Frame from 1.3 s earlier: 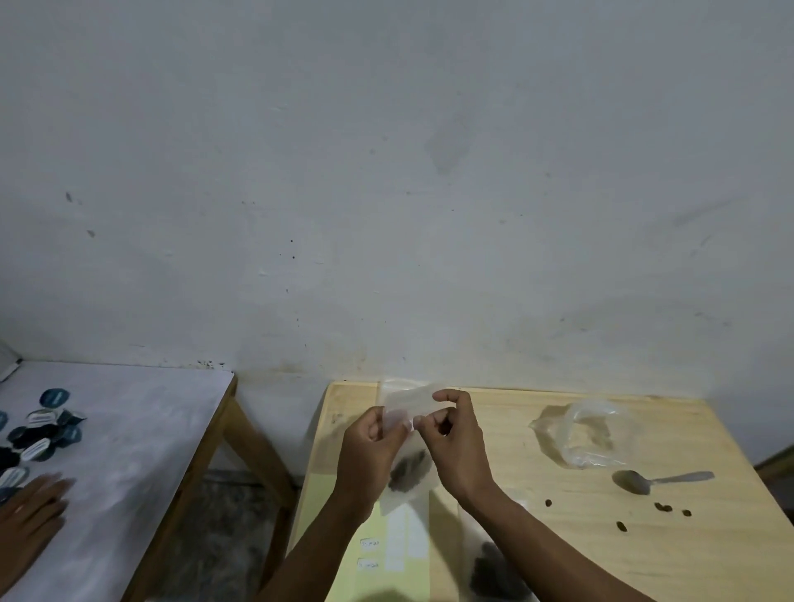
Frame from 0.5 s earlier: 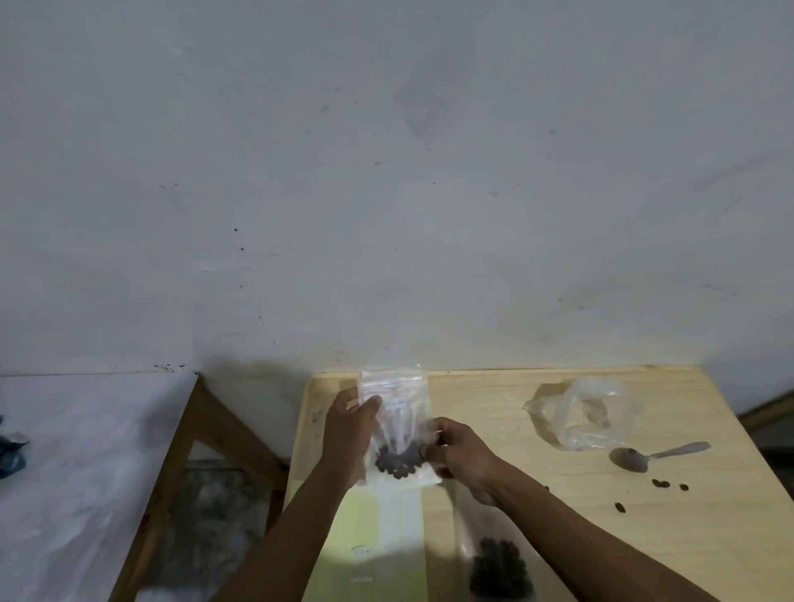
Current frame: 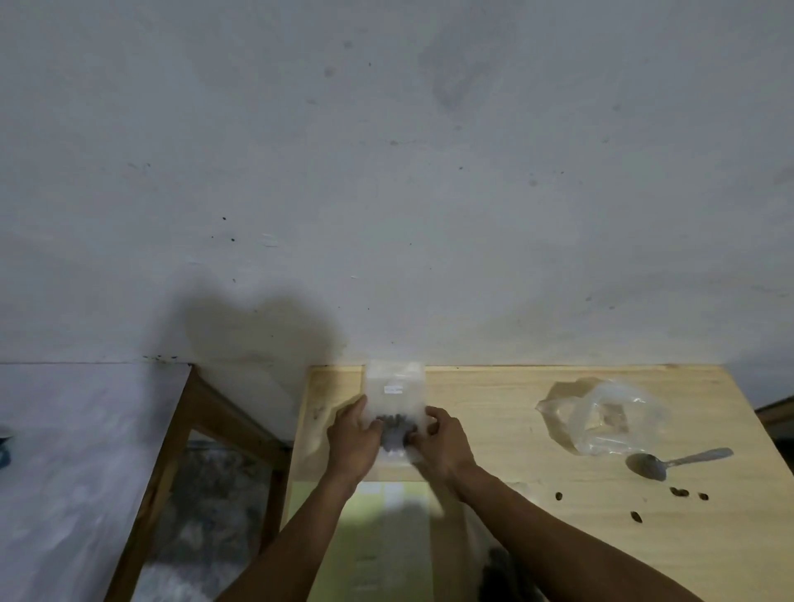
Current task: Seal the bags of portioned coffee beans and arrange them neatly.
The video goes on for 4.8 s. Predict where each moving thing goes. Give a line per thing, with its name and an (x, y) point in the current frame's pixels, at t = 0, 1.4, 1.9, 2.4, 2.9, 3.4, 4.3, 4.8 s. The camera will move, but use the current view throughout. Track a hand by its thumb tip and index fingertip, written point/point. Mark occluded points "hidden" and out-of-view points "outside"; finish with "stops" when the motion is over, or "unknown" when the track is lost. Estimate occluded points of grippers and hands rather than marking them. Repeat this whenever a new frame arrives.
clear zip bag of coffee beans: (500, 565) (439, 522) (289, 538) (301, 537) (394, 503) (403, 487) (397, 468) (398, 417)
small white label: (365, 556) hidden hidden (374, 498) (396, 448) (391, 438) (391, 428) (398, 389)
left hand: (378, 423)/(380, 403) (411, 505)/(408, 464) (263, 543)/(243, 501) (271, 543)/(265, 508) (363, 485)/(365, 450) (361, 483)/(376, 453) (377, 430)/(384, 450) (389, 423)/(373, 410)
right hand: (412, 436)/(417, 415) (470, 477)/(485, 499) (366, 555)/(362, 545) (382, 498)/(383, 508) (403, 446)/(398, 444) (399, 439)/(436, 403) (421, 487)/(415, 468) (413, 454)/(426, 418)

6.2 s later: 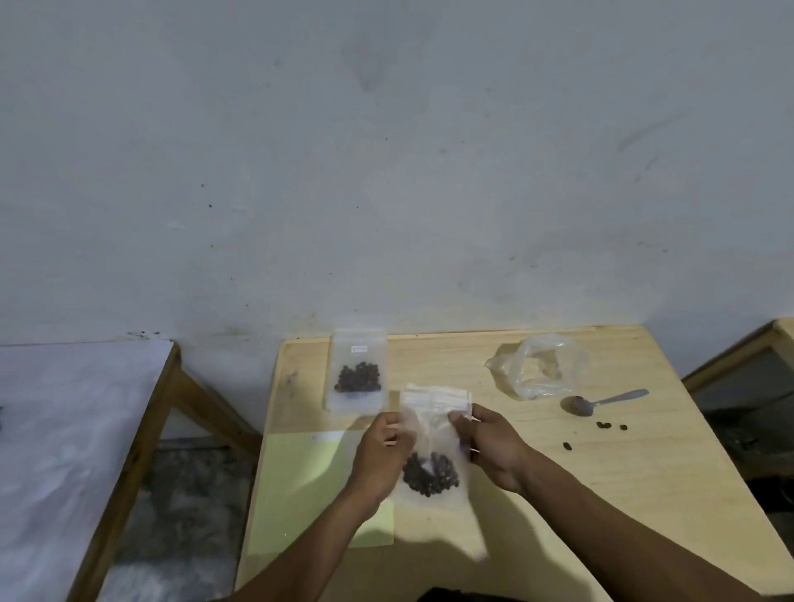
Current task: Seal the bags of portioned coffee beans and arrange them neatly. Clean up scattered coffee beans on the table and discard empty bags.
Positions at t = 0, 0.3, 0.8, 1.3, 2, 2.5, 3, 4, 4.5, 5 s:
clear zip bag of coffee beans: (433, 447) (346, 432) (256, 471) (278, 438) (366, 393) (363, 389) (360, 393) (361, 372) stops
small white label: (332, 512) (332, 512) (340, 460) (348, 411) (363, 353) (358, 357) (359, 368) (363, 352) stops
left hand: (410, 433)/(410, 423) (322, 429)/(321, 422) (227, 475)/(224, 465) (250, 435)/(256, 428) (351, 353)/(362, 352) (344, 348)/(358, 351) (345, 362)/(343, 388) (343, 373)/(337, 361) (345, 389)/(351, 369) (426, 481)/(417, 434)
right hand: (451, 416)/(443, 419) (394, 396)/(386, 411) (327, 506)/(323, 510) (355, 409)/(351, 412) (365, 349)/(372, 338) (357, 349)/(386, 325) (365, 376)/(370, 379) (366, 382)/(370, 372) (414, 383)/(419, 362) (452, 458)/(449, 452)

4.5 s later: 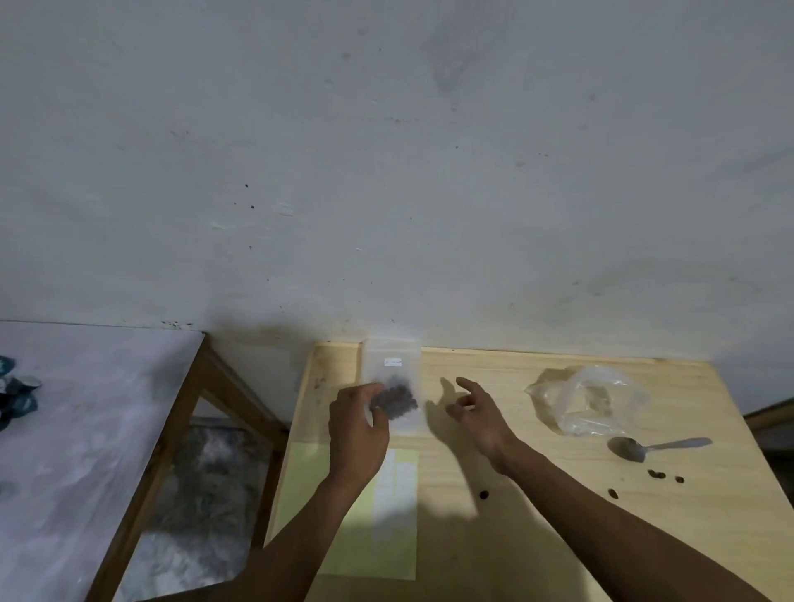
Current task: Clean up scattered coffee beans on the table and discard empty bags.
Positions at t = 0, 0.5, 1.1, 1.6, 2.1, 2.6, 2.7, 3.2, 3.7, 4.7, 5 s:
loose coffee beans: (656, 475) (656, 475) (656, 475) (656, 475) (656, 475) (656, 475) (656, 480) (662, 471) (639, 475) outside outside
left hand: (377, 408)/(385, 388) (456, 515)/(448, 461) (456, 531)/(449, 466) (461, 521)/(453, 465) (539, 499)/(530, 446) (549, 508)/(533, 449) (550, 508)/(533, 449) (546, 507)/(535, 448) (546, 508)/(534, 447) (543, 528)/(534, 472) (540, 533)/(533, 474)
right hand: (450, 407)/(456, 383) (487, 496)/(482, 487) (550, 477)/(547, 476) (546, 476)/(537, 474) (635, 489)/(623, 491) (630, 489)/(620, 491) (652, 480)/(645, 485) (679, 470)/(674, 479) (645, 483)/(635, 483) outside outside

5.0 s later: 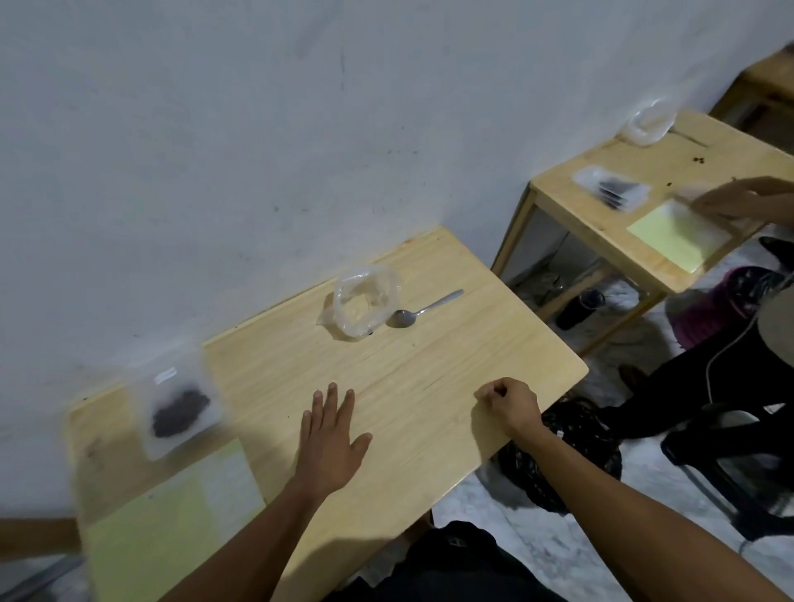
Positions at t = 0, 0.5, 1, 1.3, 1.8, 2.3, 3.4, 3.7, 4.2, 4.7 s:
crumpled empty plastic bag: (363, 302) (363, 302) (363, 302) (363, 302) (363, 302) (363, 302) (363, 302) (363, 302) (354, 287) (519, 281)
loose coffee beans: (499, 391) (399, 336) (377, 331) (397, 346) (510, 411) (604, 443) hidden hidden hidden hidden
left hand: (368, 427)/(347, 387) (365, 431)/(347, 386) (365, 432)/(347, 385) (366, 432)/(347, 386) (389, 441)/(385, 403) (469, 392)/(456, 361) (437, 386)/(411, 353) (401, 397)/(367, 368) (389, 409)/(356, 376) (433, 404)/(420, 365)
right hand: (489, 391)/(485, 399) (398, 337)/(384, 338) (374, 332)/(371, 337) (384, 349)/(380, 354) (504, 397)/(501, 391) (606, 434)/(602, 431) (493, 293)/(488, 281) (394, 286)/(396, 258) (391, 274)/(386, 260) (560, 298)/(558, 287)

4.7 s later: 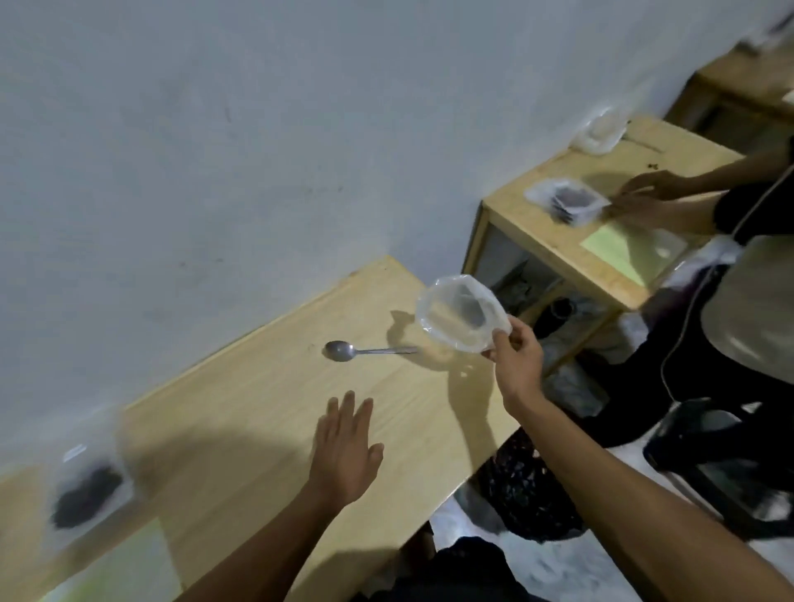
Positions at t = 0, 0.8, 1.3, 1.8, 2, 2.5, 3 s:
crumpled empty plastic bag: (462, 314) (568, 465) (520, 474) (520, 474) (520, 474) (520, 474) hidden
metal spoon: (366, 351) (366, 351) (366, 351) (364, 351) (362, 351) (364, 356) (362, 315)
left hand: (376, 454)/(363, 411) (454, 445)/(443, 409) (414, 445)/(406, 405) (316, 433)/(288, 405) (311, 435)/(280, 407) stops
right hand: (500, 333)/(499, 320) (608, 473)/(639, 494) (518, 348)/(533, 329) (382, 352)/(377, 337) (378, 350)/(374, 347) (377, 359)/(378, 363) (372, 318)/(363, 318)

